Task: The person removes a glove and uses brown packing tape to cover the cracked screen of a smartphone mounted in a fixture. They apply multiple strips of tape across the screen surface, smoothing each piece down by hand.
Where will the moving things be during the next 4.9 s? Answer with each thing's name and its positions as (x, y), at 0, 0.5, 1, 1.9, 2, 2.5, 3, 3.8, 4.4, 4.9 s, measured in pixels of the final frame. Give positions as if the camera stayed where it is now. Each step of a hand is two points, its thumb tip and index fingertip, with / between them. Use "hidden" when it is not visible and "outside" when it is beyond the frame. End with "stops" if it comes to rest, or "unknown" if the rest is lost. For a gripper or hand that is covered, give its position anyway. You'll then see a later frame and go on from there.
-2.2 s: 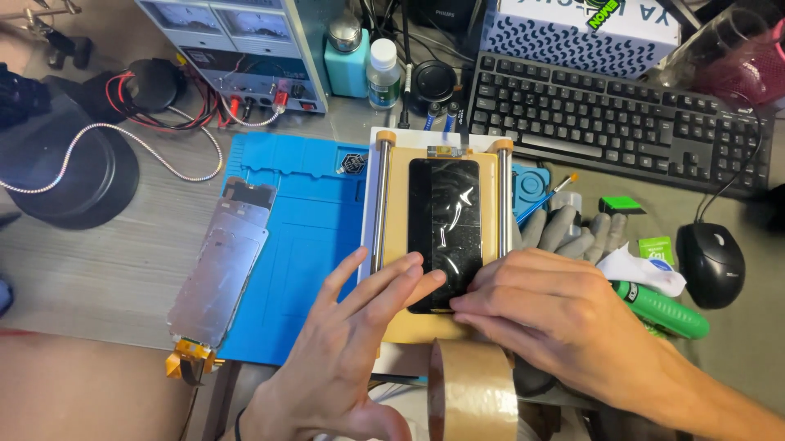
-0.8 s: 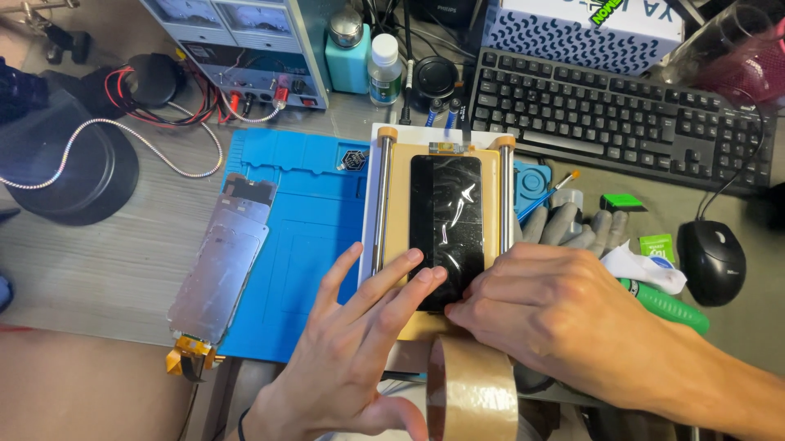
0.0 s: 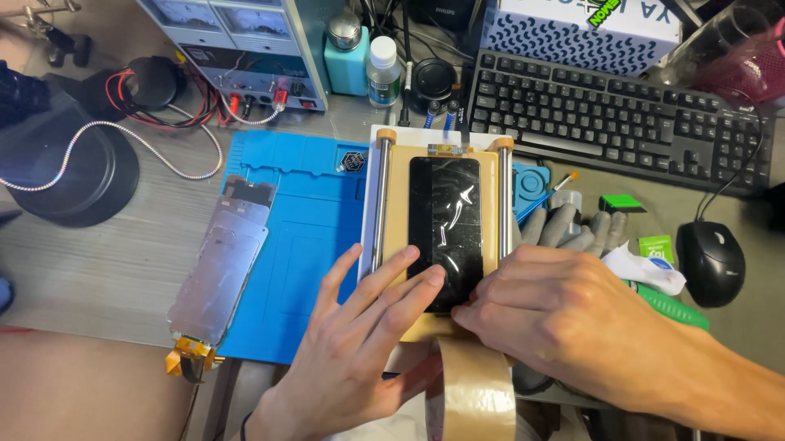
roll of brown packing tape: (472, 390) (471, 389) (471, 390) (468, 400) (468, 404) outside outside outside outside (441, 436)
small razor blade: hidden (453, 316) (479, 312) (527, 320) (540, 338) hidden hidden hidden outside outside
left hand: (437, 346)/(437, 279) (435, 340)/(441, 285) (432, 334)/(444, 291) (426, 332)/(442, 360) (419, 336)/(443, 369) outside outside/(470, 437) (462, 424)/(456, 429) (402, 374)/(397, 379) (369, 232)/(370, 239)
right hand: (462, 323)/(468, 324) (478, 322)/(476, 318) (504, 328)/(494, 317) (550, 334)/(548, 325) (569, 353)/(567, 349) outside outside outside outside outside

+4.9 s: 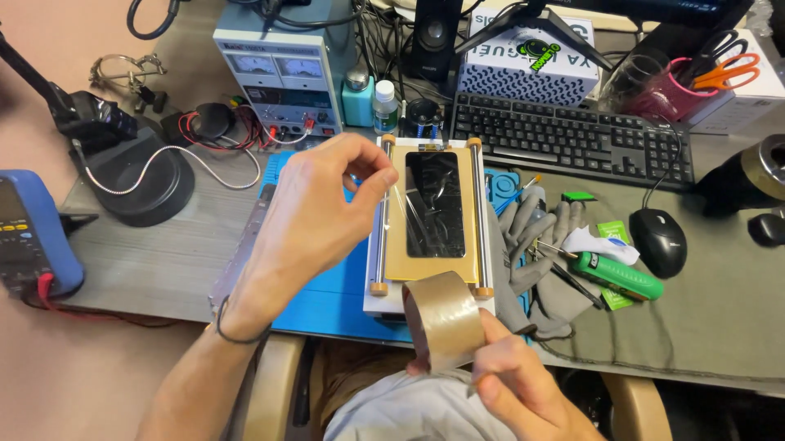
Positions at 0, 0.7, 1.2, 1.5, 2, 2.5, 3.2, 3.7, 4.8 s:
roll of brown packing tape: (443, 322) (451, 322) (447, 313) (444, 306) (441, 295) stops
small razor blade: (515, 359) (458, 358) (454, 344) (440, 336) (432, 334) stops
left hand: (387, 171)/(387, 178) (428, 137)/(420, 154) (442, 141)/(433, 150) (438, 144)/(430, 151) (434, 142)/(426, 152) (433, 145)/(423, 152) (432, 143)/(424, 151) (430, 143)/(424, 151) (434, 147)/(424, 144)
right hand: (481, 379)/(476, 378) (464, 359)/(467, 370) (464, 348)/(464, 356) (448, 339)/(452, 344) (440, 337)/(445, 338) (443, 336)/(447, 339) stops

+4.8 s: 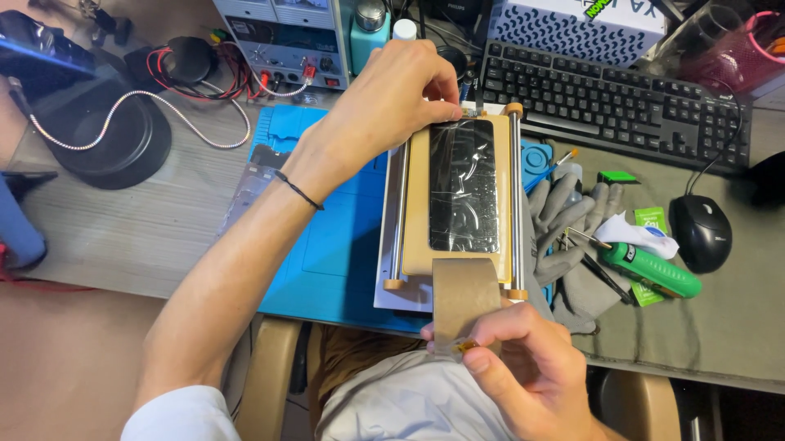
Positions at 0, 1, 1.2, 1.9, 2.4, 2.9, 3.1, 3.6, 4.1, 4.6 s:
small razor blade: (460, 347) (460, 343) (463, 343) (473, 343) (472, 341) (468, 338) (473, 331) (484, 324) stops
left hand: (461, 112)/(449, 108) (460, 115)/(453, 121) (418, 108)/(457, 111) (434, 170)/(466, 137) (420, 197)/(462, 160) (413, 229)/(461, 192) (410, 243)/(460, 208) (377, 233)/(441, 196) (407, 213)/(443, 184) (396, 214)/(442, 197)
right hand: (473, 354)/(475, 353) (471, 351)/(476, 351) (473, 350)/(478, 351) (488, 351)/(488, 347) (483, 350)/(485, 349) (479, 347)/(484, 349) (486, 340)/(488, 341) (495, 330)/(493, 335) (498, 329)/(501, 331) (498, 330)/(501, 330)

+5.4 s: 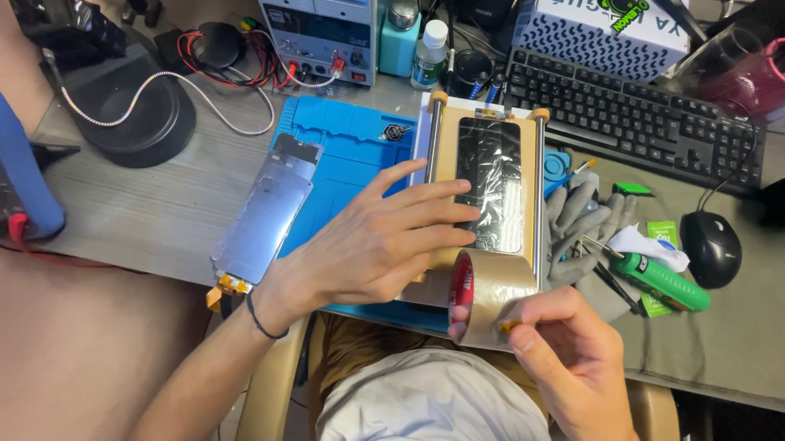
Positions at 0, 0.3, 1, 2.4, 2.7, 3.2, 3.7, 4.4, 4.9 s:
roll of brown packing tape: (492, 298) (495, 291) (506, 293) (503, 292) (503, 291) (491, 291) (486, 290) (477, 292) (456, 307)
small razor blade: (504, 326) (519, 327) (554, 243) (516, 245) (520, 248) (511, 242) (513, 246) (523, 226) (522, 230)
left hand: (438, 253)/(471, 241) (423, 265)/(463, 244) (499, 357)/(494, 237) (492, 322)/(485, 250) (491, 322)/(481, 252) (482, 329)/(476, 249) (480, 328)/(473, 247) (481, 348)/(474, 233) (438, 348)/(463, 251)
right hand: (519, 335)/(517, 330) (535, 337)/(527, 328) (569, 252)/(574, 248) (533, 249)/(529, 247) (535, 255)/(529, 250) (525, 251)/(523, 248) (528, 258)/(521, 248) (542, 233)/(536, 233) (541, 237)/(522, 223)

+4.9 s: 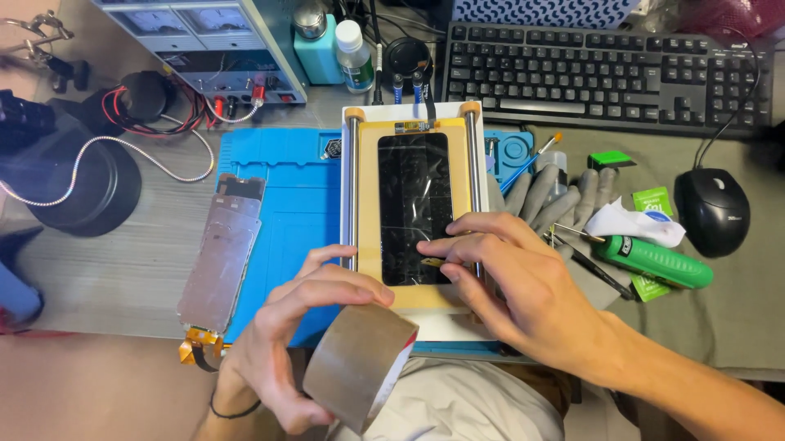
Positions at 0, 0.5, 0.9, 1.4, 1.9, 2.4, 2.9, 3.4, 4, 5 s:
roll of brown packing tape: (359, 366) (242, 232) (300, 239) (288, 239) stops
small razor blade: (433, 262) (517, 260) (503, 263) (463, 281) (457, 287) (501, 251) (494, 269) (420, 302) (403, 301) (404, 293)
left hand: (335, 421)/(367, 299) (213, 250)/(230, 198) (326, 257)/(291, 201) (391, 312)/(396, 286) (368, 251)/(396, 254) (418, 268)/(419, 272) (423, 267)/(413, 271) (357, 256)/(401, 263) (358, 258)/(398, 279) (383, 315)/(367, 302)
right hand: (453, 269)/(435, 253) (534, 268)/(533, 267) (521, 269)/(521, 269) (479, 291)/(480, 279) (476, 294)/(474, 285) (520, 252)/(525, 253) (511, 271)/(515, 269) (457, 297)/(439, 299) (424, 321)/(423, 304) (416, 299)/(421, 292)

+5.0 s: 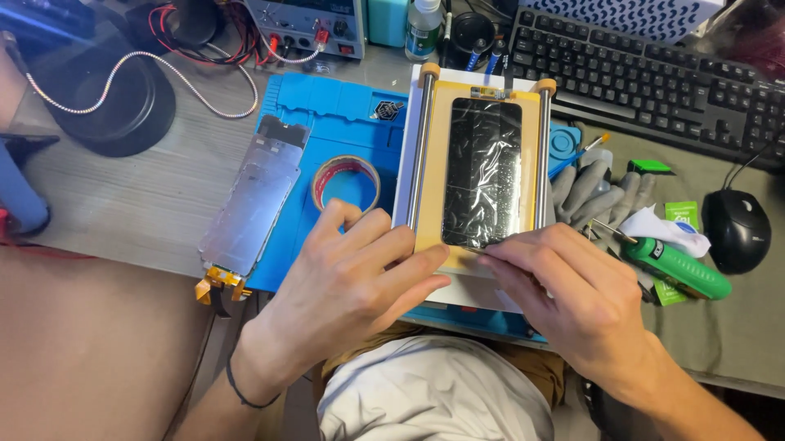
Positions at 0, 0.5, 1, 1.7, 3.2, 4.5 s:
small razor blade: (477, 251) (477, 251) (493, 254) (505, 255) (489, 258) (510, 263)
left hand: (447, 272)/(439, 255) (456, 277)/(445, 260) (457, 271)/(443, 263) (488, 288)/(479, 255) (485, 288)/(472, 243) (470, 266)/(461, 271)
right hand: (489, 258)/(495, 252) (496, 255)/(494, 251) (519, 258)/(516, 258) (528, 258)/(530, 255) (504, 285)/(503, 269) (541, 265)/(533, 264)

